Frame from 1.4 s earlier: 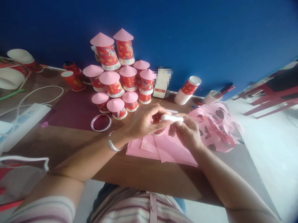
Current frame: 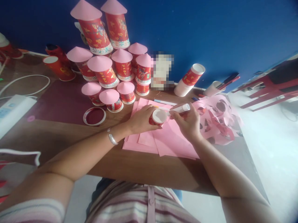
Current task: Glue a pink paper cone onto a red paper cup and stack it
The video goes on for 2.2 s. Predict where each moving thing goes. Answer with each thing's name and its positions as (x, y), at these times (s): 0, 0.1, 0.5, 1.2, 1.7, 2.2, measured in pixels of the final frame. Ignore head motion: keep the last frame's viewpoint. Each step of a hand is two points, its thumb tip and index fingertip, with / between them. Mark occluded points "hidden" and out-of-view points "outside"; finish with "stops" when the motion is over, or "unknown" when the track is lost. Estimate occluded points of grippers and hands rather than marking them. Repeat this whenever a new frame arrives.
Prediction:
white glue tube: (181, 109) (180, 110) (180, 111) (181, 114) (181, 109) (174, 102)
right hand: (169, 111)/(175, 112) (168, 112)/(174, 112) (169, 112)/(175, 112) (171, 113)/(176, 113) (171, 108)/(176, 109) (162, 105)/(169, 105)

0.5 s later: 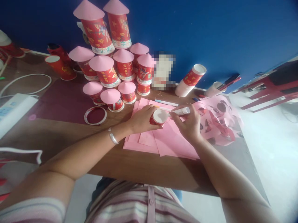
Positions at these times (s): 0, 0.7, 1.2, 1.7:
white glue tube: (181, 111) (182, 114) (182, 109) (175, 102)
right hand: (170, 112)/(176, 112) (172, 113)/(176, 113) (172, 108)/(177, 109) (163, 105)/(170, 105)

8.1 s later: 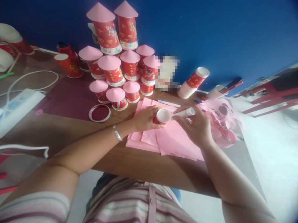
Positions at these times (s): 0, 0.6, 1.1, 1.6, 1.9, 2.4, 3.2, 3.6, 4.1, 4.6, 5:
white glue tube: (185, 113) (165, 115) (168, 103) (179, 114) (182, 112) (181, 112) (186, 106) (180, 105) (184, 107) (180, 107) (181, 114)
right hand: (171, 116)/(176, 115) (160, 118)/(160, 116) (160, 105)/(164, 105) (169, 116)/(173, 116) (169, 115)/(173, 114) (172, 114)/(175, 114) (174, 107)/(178, 107) (170, 108)/(173, 107) (173, 109)/(177, 109) (172, 109)/(175, 109) (171, 115)/(175, 115)

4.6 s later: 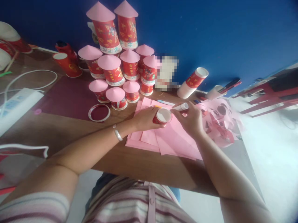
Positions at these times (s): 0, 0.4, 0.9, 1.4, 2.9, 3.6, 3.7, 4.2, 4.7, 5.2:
white glue tube: (181, 107) (181, 114) (182, 119) (195, 111) (172, 113) (170, 113) (170, 113) (170, 113) (169, 117) (170, 113)
left hand: (165, 125)/(165, 118) (165, 125)/(167, 113) (165, 126)/(167, 114) (164, 128)/(166, 111) (169, 118)/(166, 112) (171, 120)/(167, 111) (171, 118)/(167, 110) (165, 116)/(174, 102) (161, 115)/(176, 104) (163, 115)/(172, 89)
right hand: (172, 109)/(175, 109) (171, 115)/(175, 114) (172, 119)/(175, 119) (186, 112)/(188, 110) (183, 117)/(185, 116) (179, 115)/(176, 116) (178, 116)/(176, 119) (178, 118)/(175, 123) (174, 123)/(171, 129) (175, 120)/(172, 125)

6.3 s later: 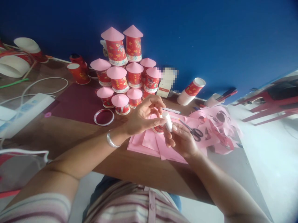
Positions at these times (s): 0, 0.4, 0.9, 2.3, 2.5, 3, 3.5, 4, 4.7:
white glue tube: (168, 121) (170, 122) (174, 120) (168, 116) (168, 115) (169, 116) (170, 113) (173, 109) (168, 112)
left hand: (166, 122)/(164, 109) (168, 136)/(176, 108) (167, 135)/(173, 111) (171, 121)/(165, 103) (172, 120)/(164, 100) (157, 115)/(155, 98) (152, 113)/(152, 113) (164, 104)/(160, 104) (166, 111)/(164, 107)
right hand: (172, 125)/(168, 133) (174, 126)/(167, 129) (176, 125)/(171, 130) (171, 125)/(178, 125) (172, 124)/(175, 122) (173, 124)/(178, 123) (174, 120)/(179, 120) (176, 113)/(182, 114) (171, 116)/(172, 114)

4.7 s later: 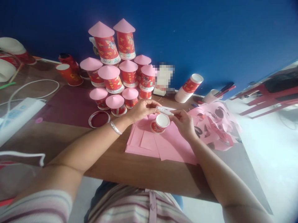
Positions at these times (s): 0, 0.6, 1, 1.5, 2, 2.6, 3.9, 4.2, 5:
white glue tube: (165, 111) (175, 105) stops
pink paper cone: hidden hidden hidden (142, 115) (160, 139) (158, 139) (146, 126) (146, 126) (160, 121)
left hand: (163, 110)/(161, 106) (155, 112)/(156, 102) (140, 126)/(149, 115) (138, 121)/(143, 106) (153, 140)/(170, 127) (157, 136)/(155, 127) (153, 137)/(148, 137) (152, 133)/(147, 134) (155, 114)/(154, 117)
right hand: (169, 115)/(170, 113) (180, 109)/(178, 105) (174, 119)/(172, 114) (177, 126)/(174, 121) (162, 150)/(160, 148) (163, 147)/(166, 153) (171, 138)/(169, 123) (169, 139)/(172, 121) (167, 129)/(168, 116)

